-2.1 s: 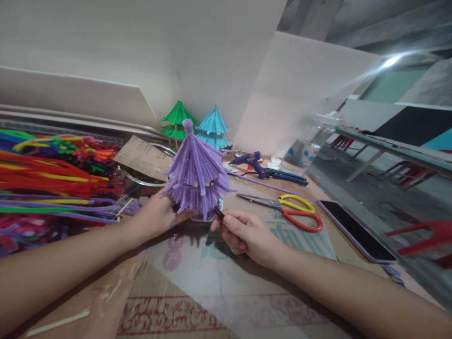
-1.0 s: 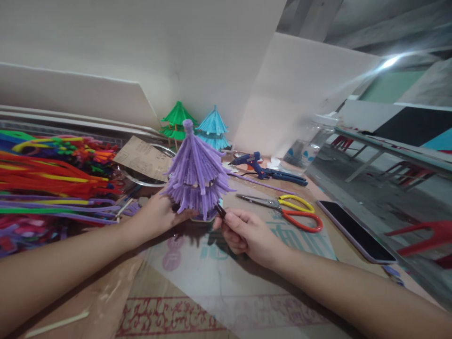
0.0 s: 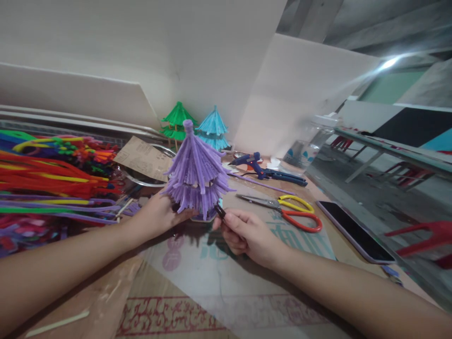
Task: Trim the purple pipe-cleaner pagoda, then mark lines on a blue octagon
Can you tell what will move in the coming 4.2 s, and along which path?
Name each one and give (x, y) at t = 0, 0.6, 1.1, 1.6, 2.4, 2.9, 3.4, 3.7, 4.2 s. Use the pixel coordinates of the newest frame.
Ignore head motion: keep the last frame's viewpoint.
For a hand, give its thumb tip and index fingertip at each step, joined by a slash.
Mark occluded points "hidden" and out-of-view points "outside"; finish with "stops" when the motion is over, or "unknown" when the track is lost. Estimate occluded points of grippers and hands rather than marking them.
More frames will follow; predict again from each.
right hand: (222, 213)/(218, 230) (222, 214)/(217, 230) (221, 216)/(217, 230) (222, 216)/(217, 230) (228, 206)/(221, 224) (225, 206)/(221, 222) (226, 206)/(221, 221) stops

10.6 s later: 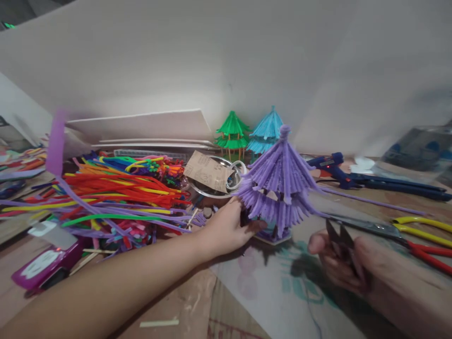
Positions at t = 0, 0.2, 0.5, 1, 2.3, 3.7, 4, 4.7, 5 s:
purple pipe-cleaner pagoda: (278, 186) (275, 186) (263, 179) (264, 175) (271, 177) stops
small black thread snips: hidden (329, 243) (325, 236) (316, 224) (320, 221) (315, 225) (315, 224) (321, 224) (321, 225)
left hand: (267, 221)/(264, 198) (265, 220)/(263, 198) (265, 214)/(257, 199) (271, 213)/(256, 202) (273, 215)/(262, 197) (256, 212)/(253, 196) (263, 212)/(255, 193) (274, 218)/(264, 204) (273, 219)/(262, 206)

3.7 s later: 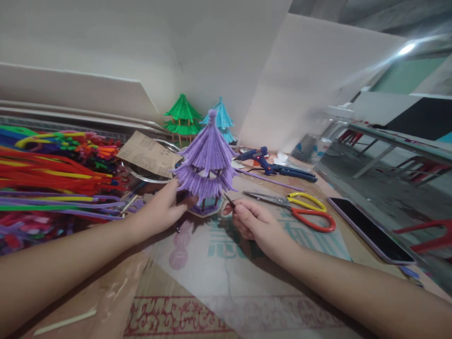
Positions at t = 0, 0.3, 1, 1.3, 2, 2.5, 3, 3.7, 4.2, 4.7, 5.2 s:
left hand: (194, 199)/(195, 185) (198, 198)/(196, 182) (205, 202)/(202, 191) (205, 203)/(200, 193) (206, 204)/(202, 190) (206, 203)/(202, 188) (205, 203)/(201, 188) (205, 201)/(199, 194) (205, 202)/(199, 191) (205, 202)/(199, 191) (187, 201)/(191, 192)
right hand: (232, 203)/(229, 217) (231, 202)/(227, 216) (235, 203)/(236, 218) (235, 204)/(235, 219) (234, 204)/(235, 220) (234, 204)/(234, 220) (235, 204)/(234, 219) (233, 205)/(232, 218) (231, 204)/(233, 218) (230, 203)/(231, 218) (227, 214)/(222, 220)

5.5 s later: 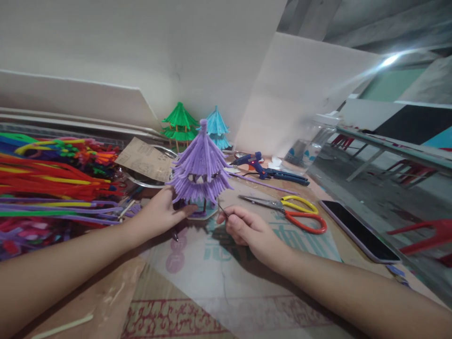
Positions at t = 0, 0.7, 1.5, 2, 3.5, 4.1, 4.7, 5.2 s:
small black thread snips: (223, 213) (231, 205) stops
right hand: (227, 214)/(220, 223) (233, 204)/(229, 220) (232, 206)/(230, 220) (230, 207)/(229, 220) (229, 207)/(229, 218) (227, 209)/(226, 219) (229, 207)/(226, 219) (233, 205)/(232, 218)

